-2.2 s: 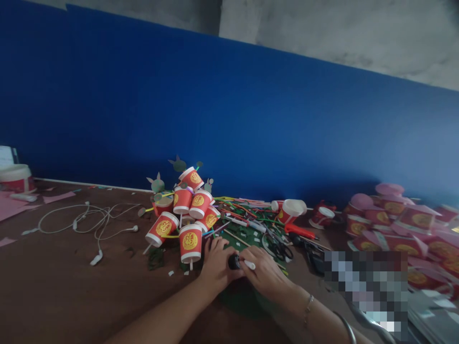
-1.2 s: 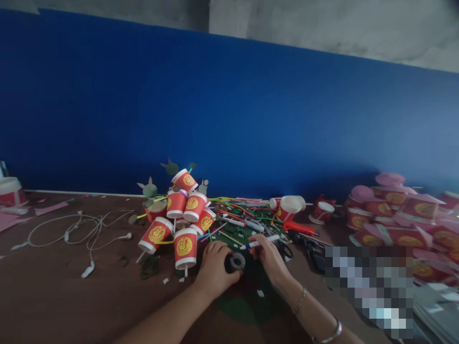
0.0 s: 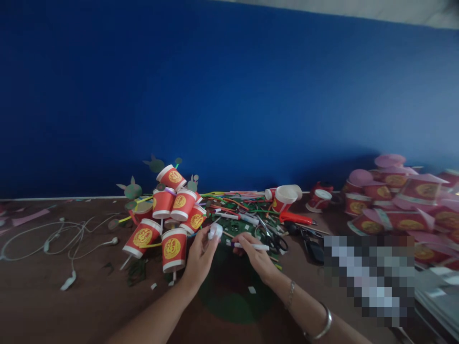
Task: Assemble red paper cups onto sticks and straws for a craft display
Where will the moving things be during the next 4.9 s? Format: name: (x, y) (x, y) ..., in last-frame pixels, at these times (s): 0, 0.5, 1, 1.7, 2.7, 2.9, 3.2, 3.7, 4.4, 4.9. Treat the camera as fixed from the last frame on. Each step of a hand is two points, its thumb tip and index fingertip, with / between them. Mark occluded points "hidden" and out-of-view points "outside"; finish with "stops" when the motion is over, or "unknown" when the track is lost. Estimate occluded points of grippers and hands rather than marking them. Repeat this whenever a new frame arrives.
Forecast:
right hand: (238, 235)/(233, 245) (238, 239)/(238, 247) (238, 248)/(249, 254) (237, 250)/(247, 255) (238, 247)/(245, 253) (239, 246)/(246, 251) (239, 244)/(246, 251) (240, 245)/(246, 251) (242, 247)/(248, 252) (244, 252)/(250, 254)

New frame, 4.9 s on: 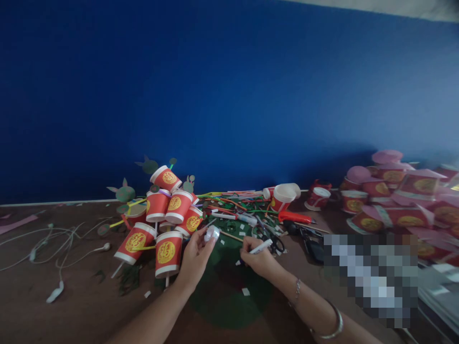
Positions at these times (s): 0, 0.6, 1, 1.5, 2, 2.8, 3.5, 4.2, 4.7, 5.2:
right hand: (243, 254)/(249, 256) (237, 254)/(246, 257) (238, 251)/(246, 256) (236, 253)/(245, 258) (237, 251)/(244, 257) (237, 246)/(244, 254) (241, 249)/(251, 253) (236, 246)/(244, 252) (236, 245)/(244, 251) (242, 242)/(250, 250)

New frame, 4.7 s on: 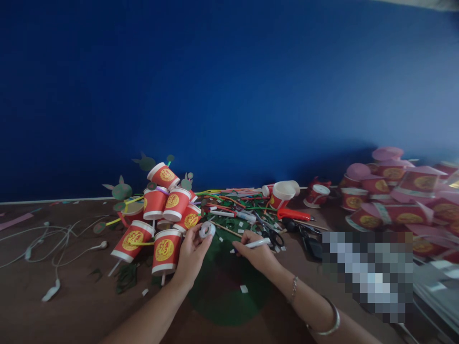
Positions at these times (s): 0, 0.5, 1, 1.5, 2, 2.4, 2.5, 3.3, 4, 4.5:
right hand: (234, 243)/(243, 249) (240, 240)/(249, 247) (240, 248)/(250, 253) (240, 248)/(250, 253) (239, 246)/(249, 251) (240, 243)/(248, 250) (240, 242)/(248, 249) (241, 238)/(249, 248) (244, 241)/(251, 249) (246, 244)/(252, 248)

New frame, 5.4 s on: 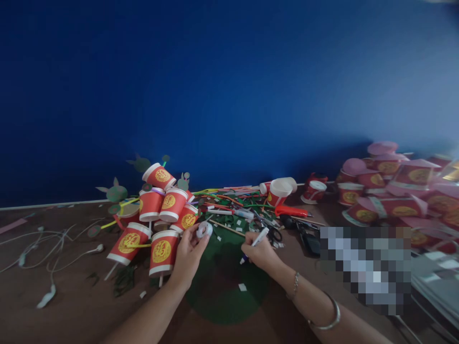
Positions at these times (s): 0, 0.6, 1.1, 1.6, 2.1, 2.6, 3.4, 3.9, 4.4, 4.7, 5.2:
right hand: (244, 247)/(251, 249) (237, 241)/(247, 246) (232, 251)/(241, 257) (232, 251)/(240, 258) (232, 247)/(239, 254) (233, 248)/(241, 255) (232, 252)/(241, 259) (233, 246)/(240, 254) (233, 247)/(240, 255) stops

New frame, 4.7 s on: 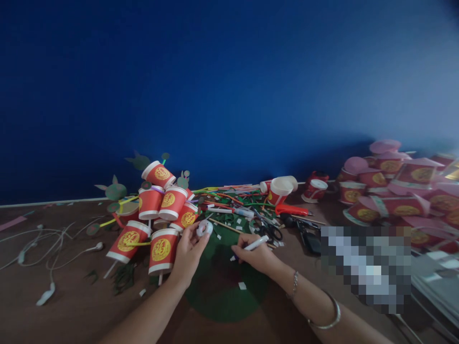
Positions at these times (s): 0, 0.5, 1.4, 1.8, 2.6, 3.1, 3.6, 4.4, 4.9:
white marker pen: (250, 247) (250, 248) (257, 239) (255, 242) stops
right hand: (232, 248)/(241, 255) (232, 248)/(241, 256) (238, 235)/(246, 242) (238, 239)/(251, 246) (237, 241)/(247, 247) (239, 245)/(249, 248) (238, 243)/(248, 248) (239, 238)/(248, 245) (240, 242)/(250, 246)

